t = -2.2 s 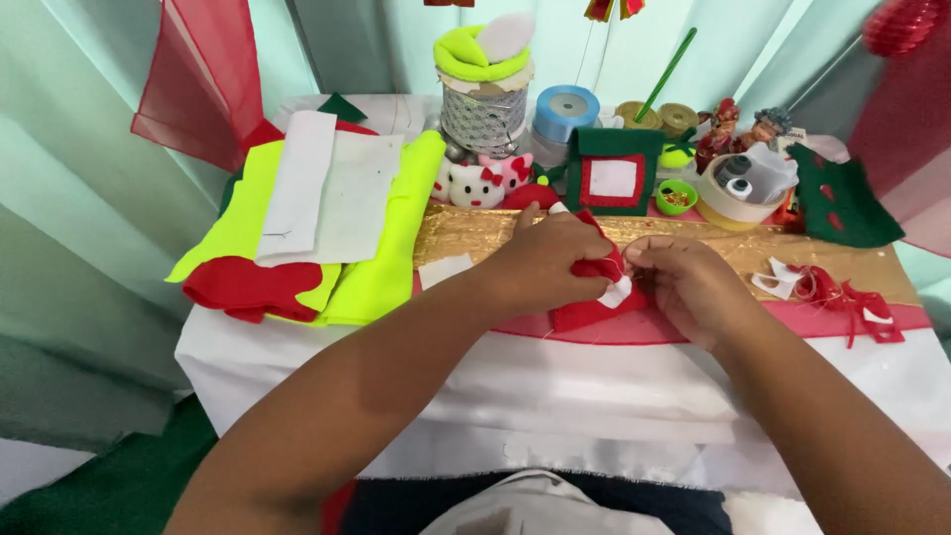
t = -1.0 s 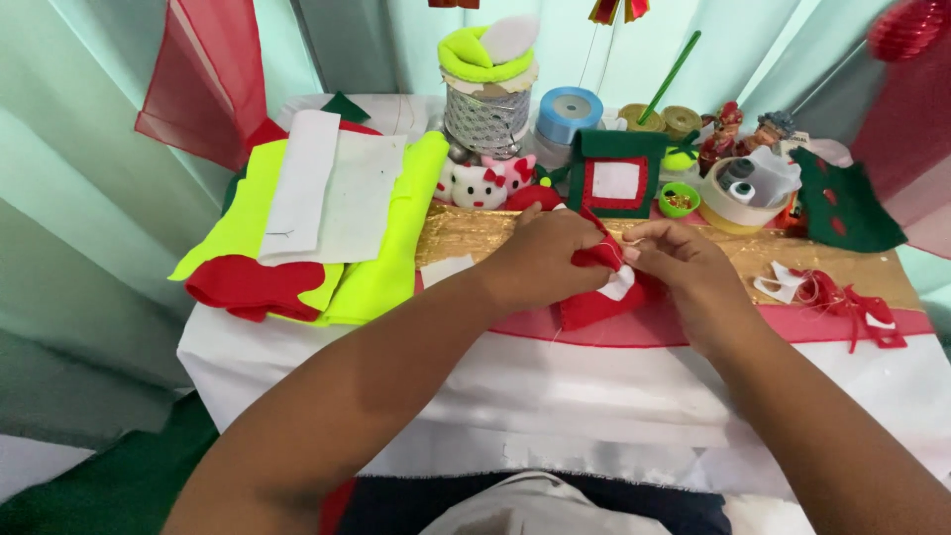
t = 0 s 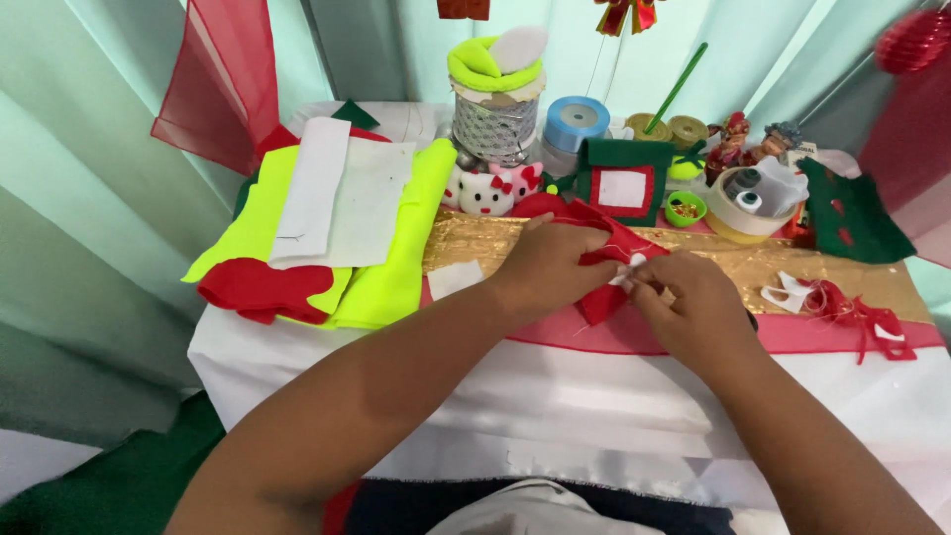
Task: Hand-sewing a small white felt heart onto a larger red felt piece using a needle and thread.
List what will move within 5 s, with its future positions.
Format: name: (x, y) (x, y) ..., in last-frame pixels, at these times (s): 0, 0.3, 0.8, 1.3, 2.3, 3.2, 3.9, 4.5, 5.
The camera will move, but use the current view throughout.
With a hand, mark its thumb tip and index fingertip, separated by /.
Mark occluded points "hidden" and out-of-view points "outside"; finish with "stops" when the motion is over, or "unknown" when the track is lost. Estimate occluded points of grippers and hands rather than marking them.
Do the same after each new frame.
red felt piece with white heart: (618, 259) (625, 272) (597, 234) (600, 228) (658, 325) (630, 273) (611, 290) (600, 271) (594, 271)
sewing needle with white thread: (630, 278) (637, 312) (634, 338) (653, 362) (669, 334) (675, 312) (692, 328) (636, 349) (646, 353)
left hand: (620, 261)/(613, 270) (622, 284)/(639, 269) (597, 245)/(594, 236) (599, 239)/(599, 217) (647, 312)/(650, 351) (624, 303)/(634, 254) (605, 313)/(600, 292) (601, 294)/(589, 254) (598, 289)/(581, 256)
right hand: (632, 284)/(633, 287) (640, 322)/(638, 325) (642, 350)/(643, 366) (657, 369)/(670, 384) (680, 341)/(677, 347) (671, 330)/(702, 293) (695, 324)/(704, 310) (625, 353)/(641, 311) (654, 353)/(646, 352)

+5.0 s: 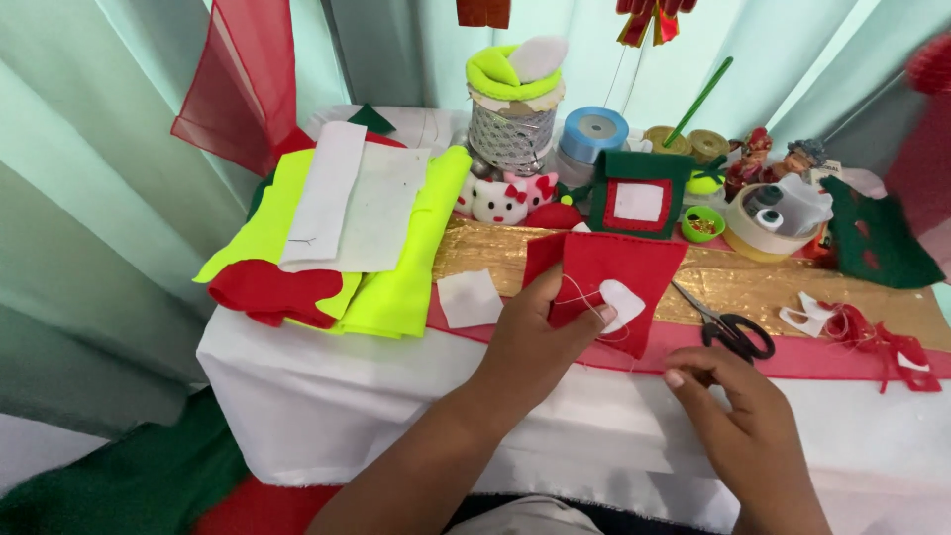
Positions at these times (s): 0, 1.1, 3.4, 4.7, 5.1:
sewing needle with white thread: (663, 373) (739, 381) hidden (641, 324) (640, 324)
left hand: (617, 307)/(600, 272) (535, 261)/(561, 277) (610, 316)/(572, 247) (612, 331)/(603, 272) (615, 331)/(603, 271)
right hand: (672, 374)/(663, 372) (751, 392)/(721, 419) unknown

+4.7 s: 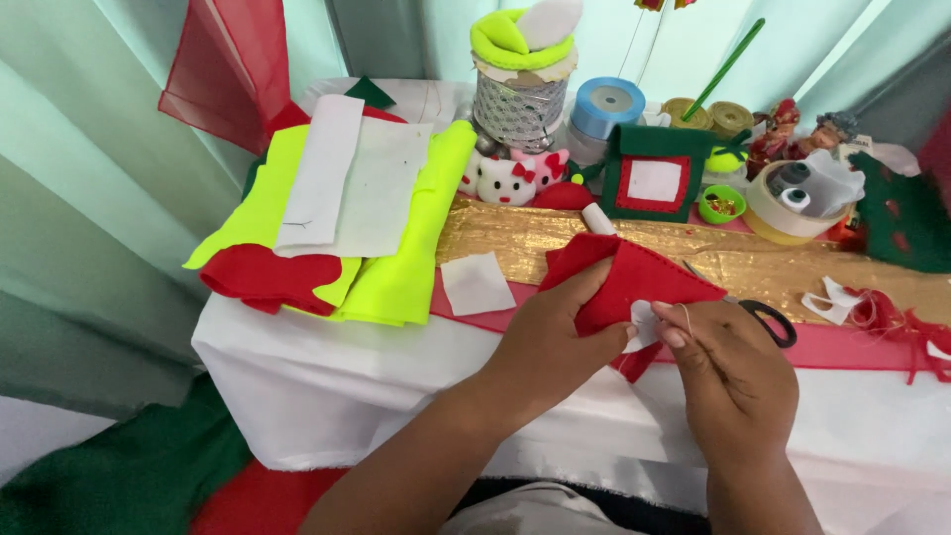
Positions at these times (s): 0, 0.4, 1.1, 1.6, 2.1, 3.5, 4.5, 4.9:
red felt piece with white heart: (632, 294) (630, 293) (631, 291) (619, 297) (618, 307) (619, 321) (620, 320) (625, 329)
sewing needle with white thread: (660, 315) (659, 315) (650, 318) (652, 279) (632, 279) (643, 287) (646, 282) (648, 290)
left hand: (630, 323)/(619, 258) (633, 324)/(620, 257) (639, 331)/(628, 261) (630, 330)/(630, 259) (634, 337)/(629, 268) (631, 360)/(628, 279) (628, 356)/(635, 273) (628, 357)/(652, 276)
right hand: (671, 328)/(662, 302) (670, 328)/(660, 302) (655, 328)/(643, 305) (640, 302)/(647, 242) (642, 290)/(641, 275) (640, 300)/(646, 282) (647, 298)/(649, 282) (649, 297)/(650, 287)

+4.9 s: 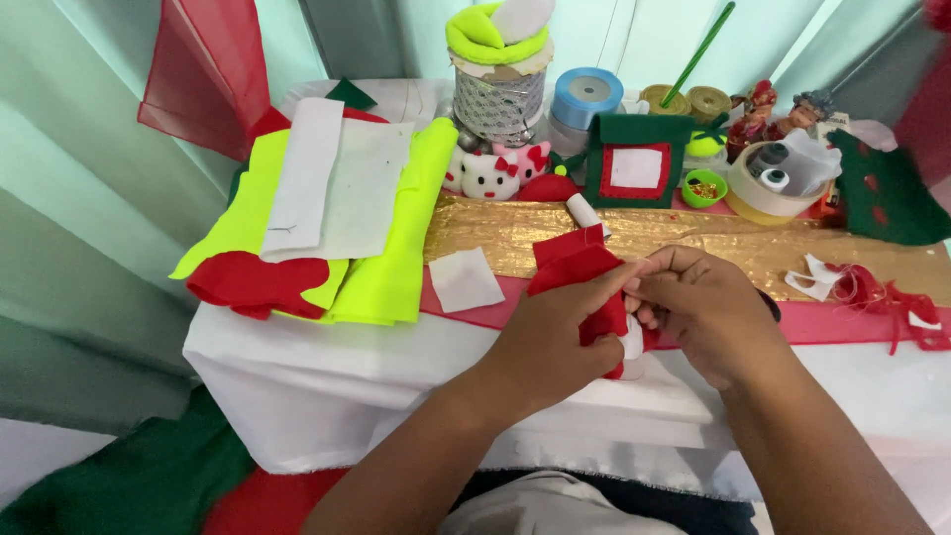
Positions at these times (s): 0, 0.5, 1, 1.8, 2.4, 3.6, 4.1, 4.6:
sewing needle with white thread: (630, 276) (655, 279) (633, 302) (624, 312) (627, 297) (615, 270) (623, 275) (632, 274)
left hand: (610, 342)/(631, 262) (623, 325)/(624, 251) (608, 323)/(620, 247) (633, 325)/(618, 245) (620, 337)/(622, 246) (615, 341)/(618, 247) (622, 337)/(634, 258) (622, 329)/(638, 264)
right hand: (631, 283)/(631, 273) (666, 281)/(673, 275) (648, 308)/(654, 299) (636, 321)/(628, 309) (642, 293)/(641, 287) (620, 271)/(614, 270) (627, 275)/(626, 273) (625, 279)/(634, 277)

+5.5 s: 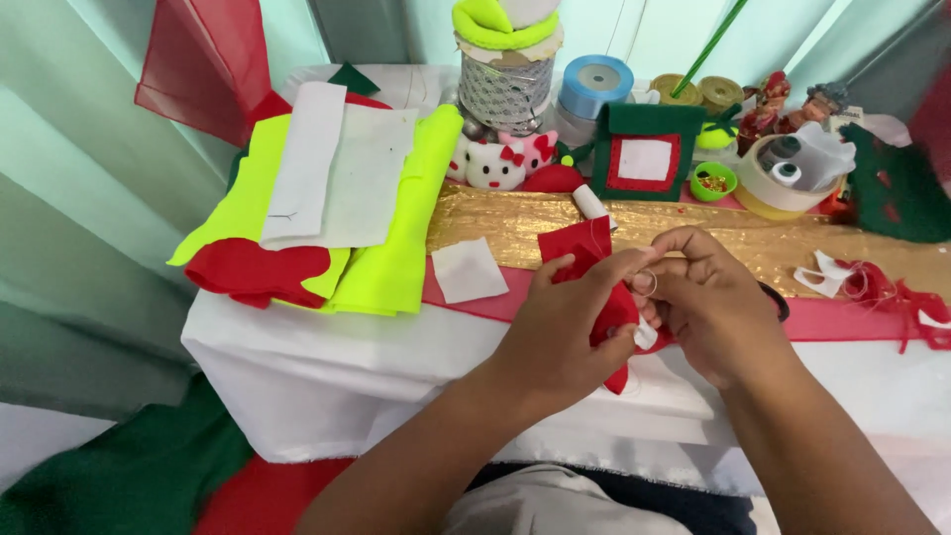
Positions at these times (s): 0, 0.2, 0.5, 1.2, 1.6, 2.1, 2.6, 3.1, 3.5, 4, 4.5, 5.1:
red felt piece with white heart: (620, 320) (619, 317) (614, 313) (621, 319) (612, 316) (603, 301) (597, 295) (598, 295) (601, 294) (600, 291) (604, 292) (613, 301)
sewing needle with white thread: (645, 267) (646, 271) (639, 269) (646, 274) (636, 296) (661, 294) (633, 301) (627, 308) (623, 312) (623, 314) (646, 303) (637, 307)
left hand: (634, 332)/(646, 259) (634, 329)/(637, 256) (632, 326)/(634, 254) (631, 328)/(639, 265) (623, 322)/(634, 250) (614, 301)/(605, 241) (579, 282)/(606, 247) (574, 279)/(599, 247) (579, 283)/(604, 248) (607, 295)/(613, 252) (612, 298)/(615, 252) (618, 307)/(621, 253)
right hand: (637, 277)/(652, 257) (643, 278)/(660, 267) (640, 280)/(642, 247) (645, 272)/(642, 286) (636, 286)/(637, 294) (666, 291)/(665, 293) (643, 305)/(638, 298) (629, 312)/(631, 302) (630, 309)/(640, 300) (626, 314)/(627, 309) (650, 303)/(655, 307) (650, 310)/(650, 304)

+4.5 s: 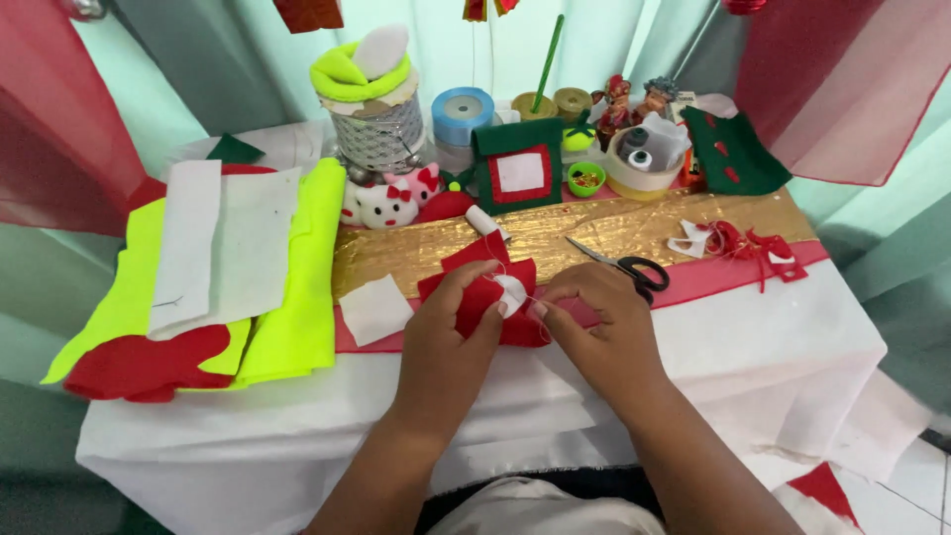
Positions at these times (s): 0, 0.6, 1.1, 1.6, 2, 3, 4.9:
red felt piece with white heart: (490, 302) (499, 308) (498, 305) (508, 319) (509, 316) (504, 317) (492, 310)
sewing needle with white thread: (532, 302) (525, 307) (520, 314) (543, 334) (541, 340) (540, 351) hidden
left hand: (497, 306)/(493, 263) (503, 312)/(497, 263) (510, 316)/(507, 265) (512, 313)/(521, 282) (513, 317)/(528, 294) (495, 314)/(507, 276) (492, 323)/(481, 263)
right hand: (536, 301)/(541, 304) (538, 308)/(536, 302) (526, 318)/(531, 314) (556, 337)/(550, 343) (541, 347)/(553, 350) (540, 354)/(552, 368) unknown

